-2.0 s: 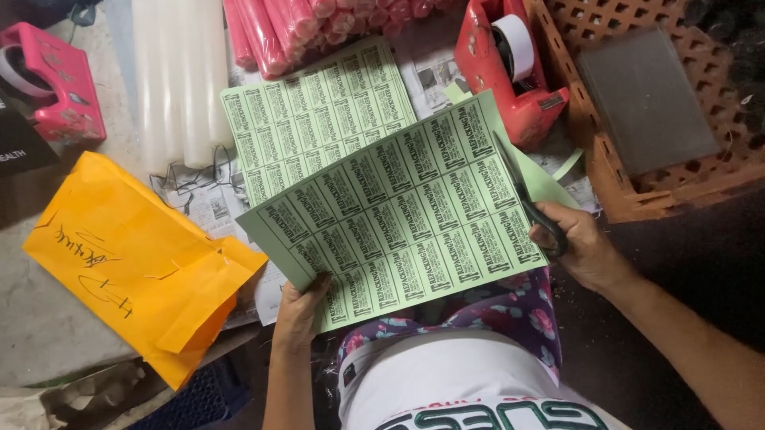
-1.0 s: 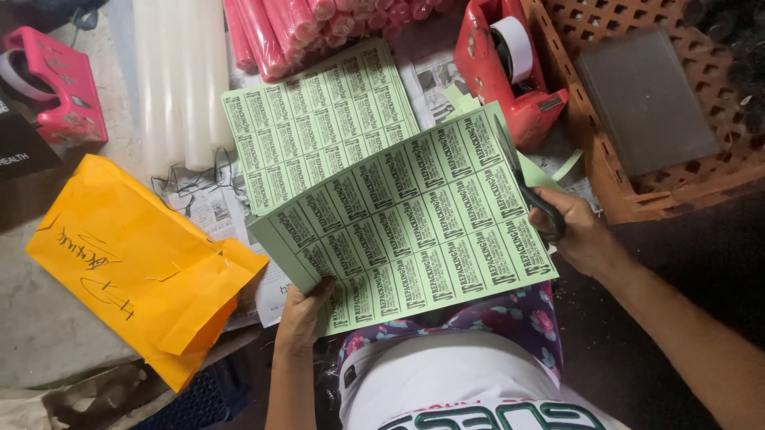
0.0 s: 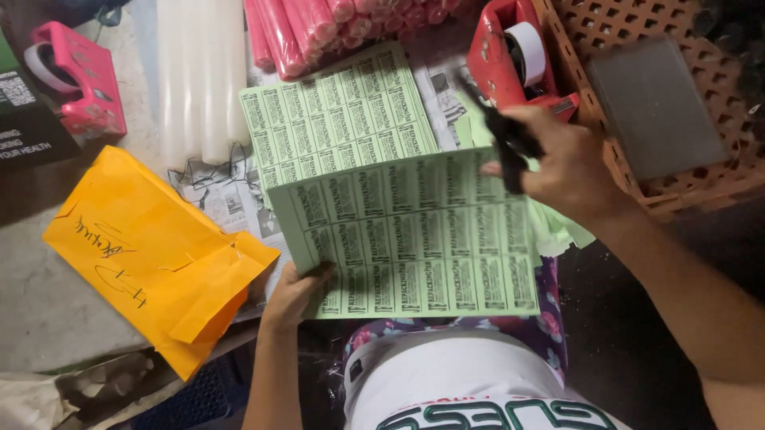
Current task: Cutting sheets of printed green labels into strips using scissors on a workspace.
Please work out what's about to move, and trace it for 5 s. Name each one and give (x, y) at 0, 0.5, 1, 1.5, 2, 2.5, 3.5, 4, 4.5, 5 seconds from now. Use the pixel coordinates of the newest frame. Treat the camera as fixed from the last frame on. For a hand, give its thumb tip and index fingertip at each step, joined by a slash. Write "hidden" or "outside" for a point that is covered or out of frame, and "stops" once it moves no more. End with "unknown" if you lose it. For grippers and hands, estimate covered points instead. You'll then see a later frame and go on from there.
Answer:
black-handled scissors: (496, 125) (399, 111) (425, 150) (425, 169) (490, 209) (508, 238) (513, 221) stops
green printed label sheet: (410, 236) (365, 208) (356, 189) (355, 208) (341, 222) (329, 209) (360, 189) (362, 191) (360, 191) (368, 197)
left hand: (334, 265)/(334, 263) (241, 242)/(263, 218) (286, 306)/(330, 263) (347, 272)/(349, 276) (320, 282)/(313, 291) (295, 273)/(283, 275) (306, 251)/(283, 253) (307, 252)/(281, 252) (306, 253)/(291, 254) (309, 257)/(284, 262)
right hand: (480, 171)/(492, 117) (398, 164)/(392, 120) (391, 163)/(409, 157) (400, 191)/(422, 177) (491, 248)/(489, 226) (525, 273)/(508, 247) (532, 252)/(507, 231) (531, 254)/(507, 233) stops

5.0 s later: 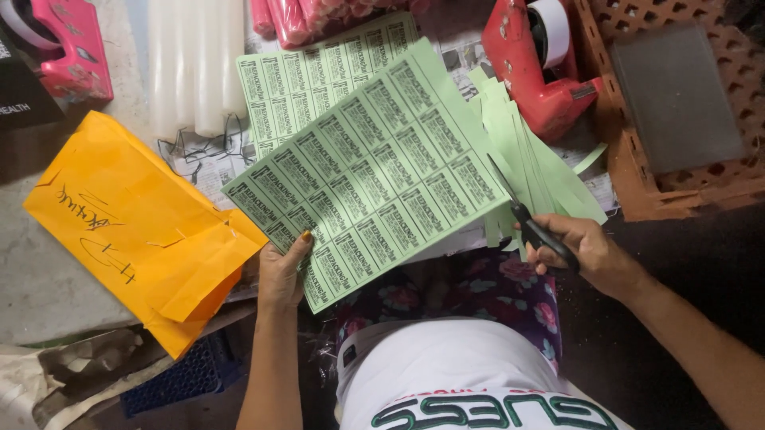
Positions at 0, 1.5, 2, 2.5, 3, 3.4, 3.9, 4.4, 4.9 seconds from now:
black-handled scissors: (522, 214) (532, 204) (537, 203) (535, 199) (535, 184) (537, 168) (521, 131) (563, 142) (536, 213)
green printed label sheet: (371, 178) (402, 196) (412, 208) (412, 208) (419, 212) (425, 213) (423, 189) (350, 111) (347, 101)
left hand: (307, 238)/(281, 242) (335, 247)/(332, 241) (342, 250)/(340, 246) (345, 250)/(343, 247) (347, 249)/(345, 248) (352, 246)/(350, 245) (354, 215)/(350, 220) (299, 144)/(267, 145) (283, 116)/(251, 102)
right hand: (538, 250)/(515, 228) (534, 240)/(524, 227) (538, 226)/(526, 218) (526, 226)/(522, 216) (525, 204)/(518, 194) (530, 191)/(525, 184) (514, 151)/(515, 148) (571, 168)/(550, 159) (522, 261)/(527, 226)

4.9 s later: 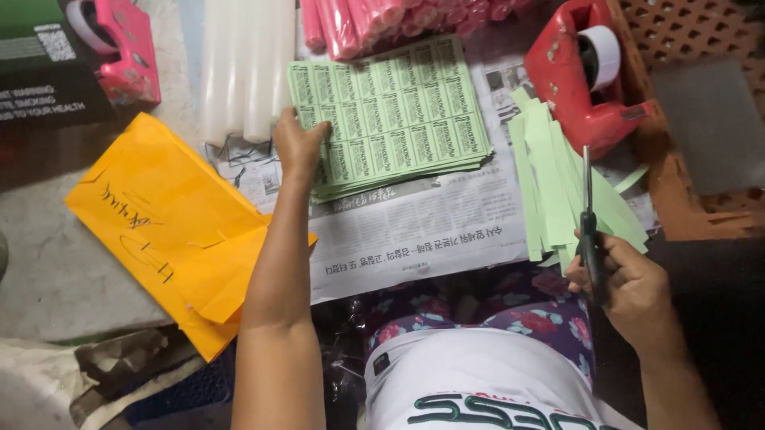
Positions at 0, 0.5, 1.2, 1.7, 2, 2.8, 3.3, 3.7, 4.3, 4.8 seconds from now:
black-handled scissors: (588, 225) (518, 235) (490, 228) (490, 227) (488, 228) (488, 230) (462, 234) (483, 202) (499, 202) (519, 203)
green printed label sheet: hidden hidden hidden (260, 236) (262, 233) (258, 233) (298, 282) (391, 240) (411, 240) (428, 253)
left hand: (328, 124)/(296, 110) (322, 227)/(323, 219) (243, 245)/(250, 230) (262, 244)/(245, 241) (257, 242)/(248, 244) (243, 244)/(244, 250) (352, 247)/(356, 246) (455, 173)/(459, 178) (344, 265)/(341, 279) (347, 295)/(351, 290)
right hand: (575, 271)/(578, 237) (515, 285)/(516, 243) (493, 280)/(490, 235) (493, 280)/(490, 236) (492, 278)/(489, 235) (493, 277)/(488, 237) (452, 273)/(456, 240) (473, 238)/(491, 204) (489, 237)/(504, 206) (514, 243)/(523, 211)

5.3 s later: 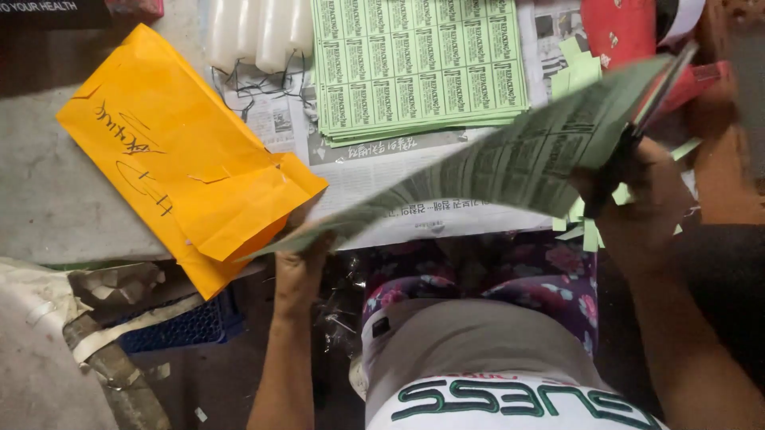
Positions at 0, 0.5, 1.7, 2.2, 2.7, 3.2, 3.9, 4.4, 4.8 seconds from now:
black-handled scissors: (631, 134) (583, 122) (633, 183) (614, 258) (613, 202) (609, 205) (614, 205) (618, 203) (617, 198)
green printed label sheet: (484, 171) (418, 145) (427, 190) (417, 124) (435, 117) (435, 122) (451, 138) (453, 145) (461, 153)
left hand: (333, 234)/(335, 219) (319, 202)/(320, 198) (351, 229)/(349, 223) (339, 198)/(313, 207) (358, 190)/(353, 190) (359, 191)/(353, 198) (368, 198)/(359, 207) (366, 202)/(362, 184) (372, 204)/(373, 187)
right hand: (573, 180)/(604, 146) (542, 154)/(578, 124) (631, 233)/(626, 196) (625, 299)/(604, 264) (622, 237)/(594, 211) (613, 247)/(595, 215) (622, 244)/(600, 225) (624, 239)/(598, 225) (612, 232)/(599, 217)

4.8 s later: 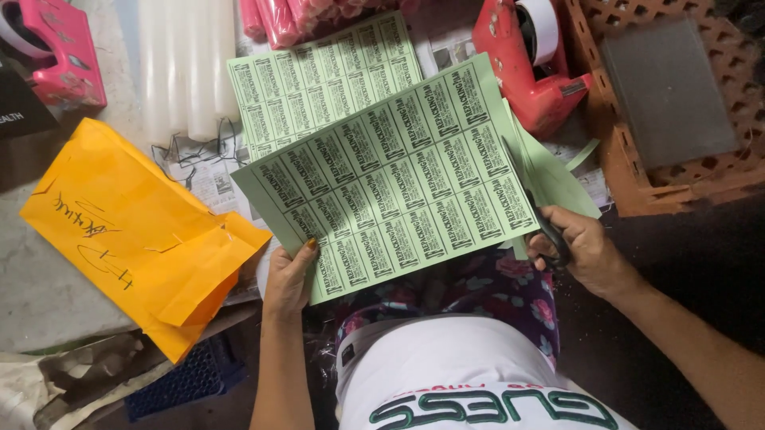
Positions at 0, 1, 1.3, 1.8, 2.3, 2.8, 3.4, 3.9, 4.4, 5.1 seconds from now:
black-handled scissors: (533, 205) (534, 196) (534, 194) (535, 187) (531, 170) (518, 154) (386, 120) (411, 99) (423, 149) (486, 201)
green printed label sheet: (391, 183) (405, 195) (405, 199) (409, 202) (413, 215) (409, 214) (390, 236) (307, 164) (353, 198) (326, 218)
left hand: (313, 246)/(313, 229) (323, 252)/(325, 232) (320, 256)/(323, 238) (328, 244)/(331, 242) (331, 250)/(335, 250) (331, 252)/(334, 252) (291, 245)/(295, 251) (171, 250)/(232, 221) (342, 265)/(349, 261) (304, 281)/(300, 282)
right hand: (533, 239)/(522, 225) (536, 227)/(536, 234) (534, 219)/(528, 219) (527, 209)/(527, 208) (526, 190)/(523, 191) (518, 179)/(521, 181) (416, 168)/(385, 120) (381, 128)/(404, 127) (391, 170)/(413, 169) (482, 238)/(484, 216)

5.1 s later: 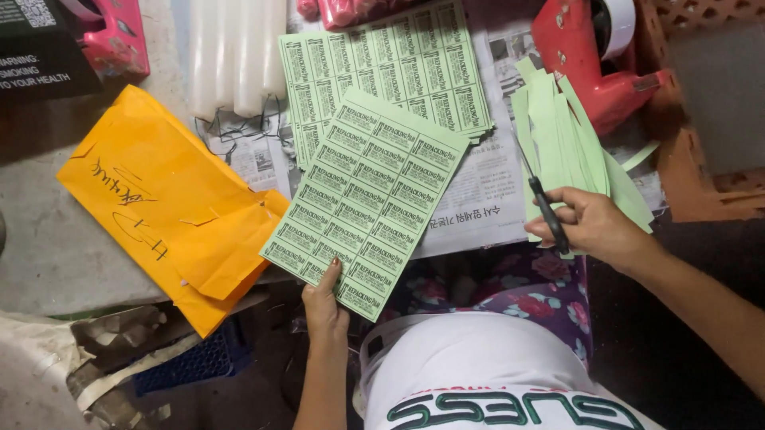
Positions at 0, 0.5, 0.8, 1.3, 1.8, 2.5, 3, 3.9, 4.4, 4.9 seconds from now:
black-handled scissors: (538, 193) (553, 232) (558, 236) (569, 220) (568, 220) (571, 221) (568, 218) (580, 212) (586, 196) (584, 190)
green printed label sheet: (366, 202) (358, 199) (379, 180) (392, 165) (394, 167) (413, 178) (419, 179) (440, 190) (453, 200) (451, 196)
left hand: (340, 263)/(335, 264) (322, 259)/(294, 272) (328, 241)/(304, 240) (339, 230)/(292, 237) (341, 231)/(296, 237) (349, 234)/(317, 236) (358, 233)/(351, 222) (372, 238)/(370, 231) (381, 243)/(382, 240) (383, 241)/(382, 244)
right hand: (533, 230)/(533, 209) (574, 268)/(551, 240) (583, 271)/(555, 243) (590, 255)/(558, 230) (593, 254)/(557, 229) (586, 258)/(568, 249) (578, 257)/(562, 233) (585, 244)/(562, 225) (609, 220)/(579, 227) (597, 220)/(565, 207)

